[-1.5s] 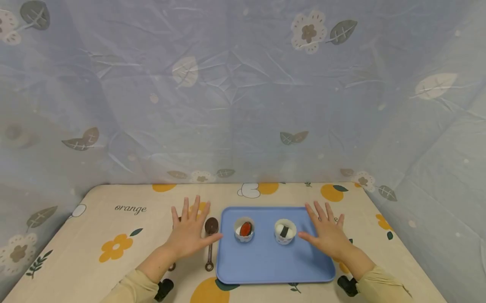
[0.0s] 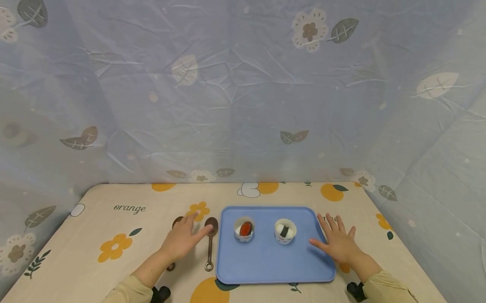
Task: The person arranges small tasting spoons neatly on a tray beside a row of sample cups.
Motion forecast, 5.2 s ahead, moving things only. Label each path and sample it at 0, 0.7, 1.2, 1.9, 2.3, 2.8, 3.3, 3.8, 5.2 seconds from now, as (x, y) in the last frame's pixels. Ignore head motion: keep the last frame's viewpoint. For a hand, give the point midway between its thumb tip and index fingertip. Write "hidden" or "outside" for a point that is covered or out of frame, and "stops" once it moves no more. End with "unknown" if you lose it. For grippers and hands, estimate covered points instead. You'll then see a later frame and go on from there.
brown plastic spoon: (210, 242) (210, 242) (210, 242) (210, 242) (210, 242) (211, 241) (211, 237) (213, 232) (231, 224)
left hand: (198, 215) (200, 220) (200, 233) (204, 238) (205, 238) (205, 237) (205, 232) (207, 228) (225, 220)
right hand: (304, 224) (300, 230) (300, 234) stops

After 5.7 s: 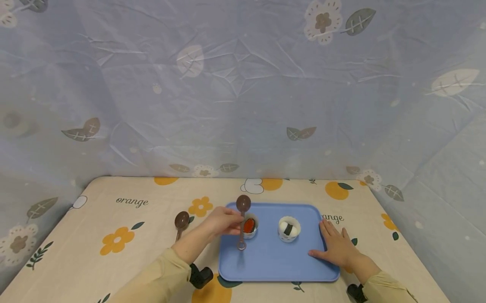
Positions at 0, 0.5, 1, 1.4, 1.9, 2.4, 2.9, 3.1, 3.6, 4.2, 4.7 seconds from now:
brown plastic spoon: (242, 221) (252, 224) (260, 225) (265, 226) (269, 229) (271, 235) (271, 238) (271, 241) (270, 247) stops
left hand: (236, 217) (246, 220) (253, 221) (257, 222) (260, 225) (263, 231) (263, 234) (263, 237) (262, 241) stops

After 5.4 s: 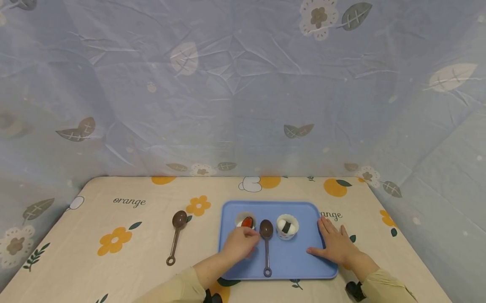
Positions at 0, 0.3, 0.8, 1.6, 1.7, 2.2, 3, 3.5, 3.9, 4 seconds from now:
left hand: (252, 234) (242, 225) (223, 218) (194, 212) (191, 212) (176, 215) (166, 227) (170, 232) stops

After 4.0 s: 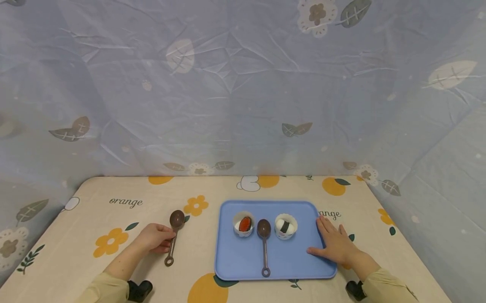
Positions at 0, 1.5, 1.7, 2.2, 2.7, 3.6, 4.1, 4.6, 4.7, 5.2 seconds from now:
brown plastic spoon: (174, 237) (184, 228) (186, 226) (196, 222) (206, 221) (223, 220) (244, 220) (260, 221) (262, 221) (276, 222)
left hand: (169, 232) (180, 222) (183, 222) (193, 218) (202, 217) (217, 215) (238, 215) (254, 216) (256, 216) (269, 216)

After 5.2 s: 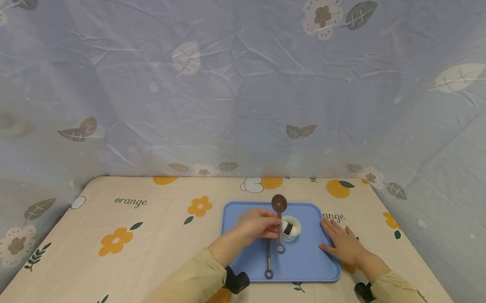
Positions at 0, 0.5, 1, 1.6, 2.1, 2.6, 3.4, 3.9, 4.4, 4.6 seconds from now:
brown plastic spoon: (279, 223) (291, 227) (300, 230) (310, 237) (317, 246) (316, 247) (314, 248) stops
left hand: (272, 218) (283, 223) (292, 226) (301, 234) (308, 243) (306, 243) (304, 245) stops

